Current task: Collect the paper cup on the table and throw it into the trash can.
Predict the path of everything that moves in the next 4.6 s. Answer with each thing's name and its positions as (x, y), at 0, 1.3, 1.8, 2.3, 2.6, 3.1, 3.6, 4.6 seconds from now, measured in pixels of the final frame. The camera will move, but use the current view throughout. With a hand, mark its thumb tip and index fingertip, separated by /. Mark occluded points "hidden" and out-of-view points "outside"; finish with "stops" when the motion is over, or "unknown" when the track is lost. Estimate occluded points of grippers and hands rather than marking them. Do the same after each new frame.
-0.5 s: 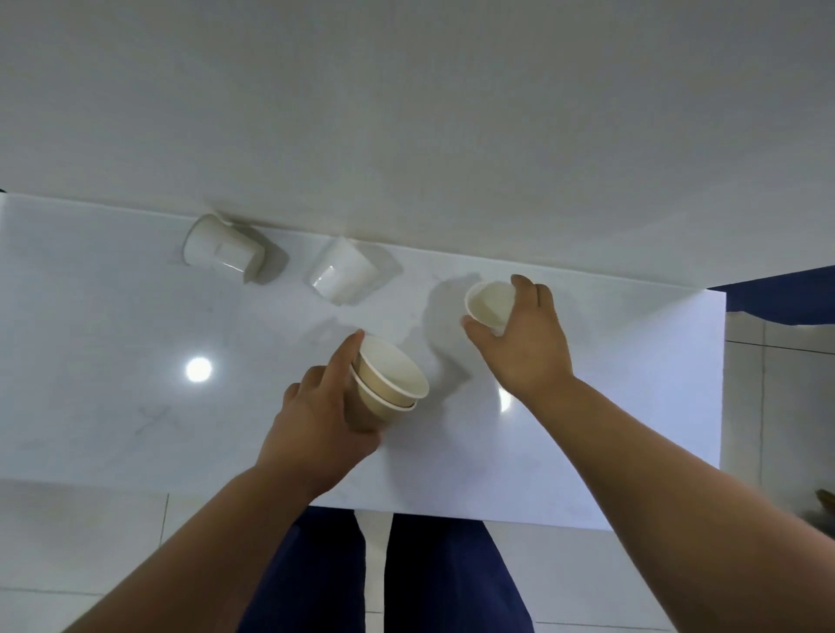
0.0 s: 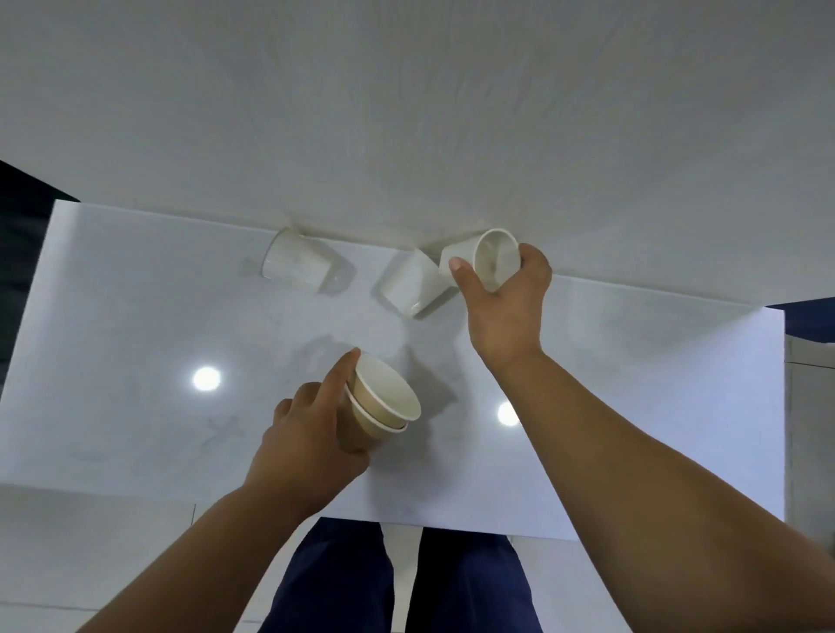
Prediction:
stack of brown paper cups: (376, 402) (295, 398) (294, 390) (300, 384) (293, 379) (248, 375) (260, 378) (303, 378)
white paper cup: (480, 260) (330, 341) (330, 341) (330, 341) (330, 341) (330, 341) (330, 341) (386, 358)
white paper cup: (412, 283) (346, 311) (387, 309) (439, 333) (411, 335) hidden hidden (419, 346)
white paper cup: (298, 261) (298, 261) (298, 261) (298, 261) (298, 261) (281, 263) (343, 267) (432, 340)
left hand: (371, 447)/(350, 346) (290, 443)/(260, 347) (287, 437)/(259, 341) (295, 431)/(267, 333) (288, 427)/(255, 331) (251, 417)/(196, 330) (257, 423)/(214, 329) (297, 426)/(262, 321)
right hand: (454, 257)/(513, 245) (347, 302)/(370, 290) (396, 314)/(400, 318) (415, 349)/(427, 329) (371, 341)/(402, 302) (274, 288)/(269, 219) (311, 299)/(353, 221) (403, 362)/(445, 297)

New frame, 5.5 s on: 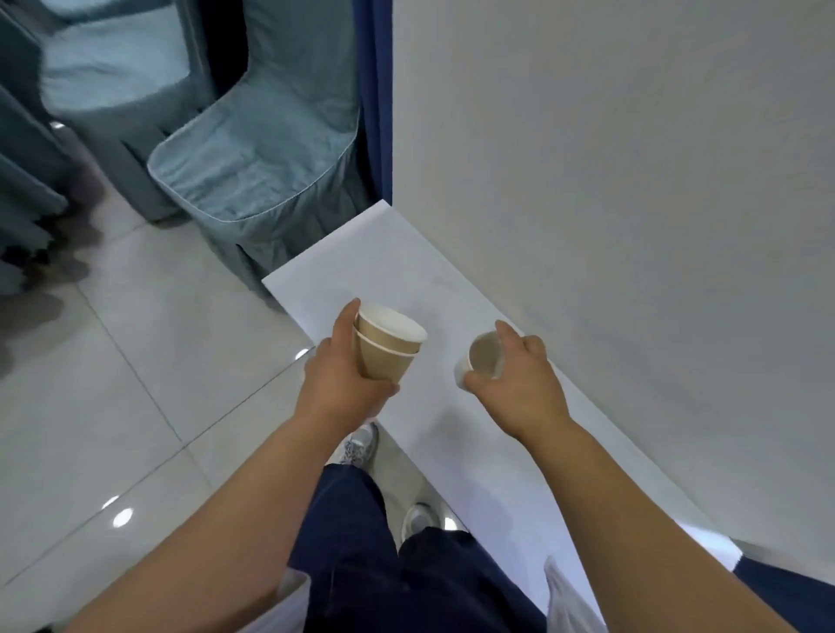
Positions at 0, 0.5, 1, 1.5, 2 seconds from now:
stack of brown paper cups: (386, 345) (164, 527) outside outside outside
white paper cup: (476, 363) (238, 503) outside outside outside
white paper cup: (480, 359) (283, 449) outside outside outside
white paper cup: (485, 355) (285, 444) outside outside outside
left hand: (397, 385)/(354, 299) (195, 567)/(70, 522) outside outside outside
right hand: (465, 370)/(499, 315) (264, 479)/(282, 386) outside outside outside

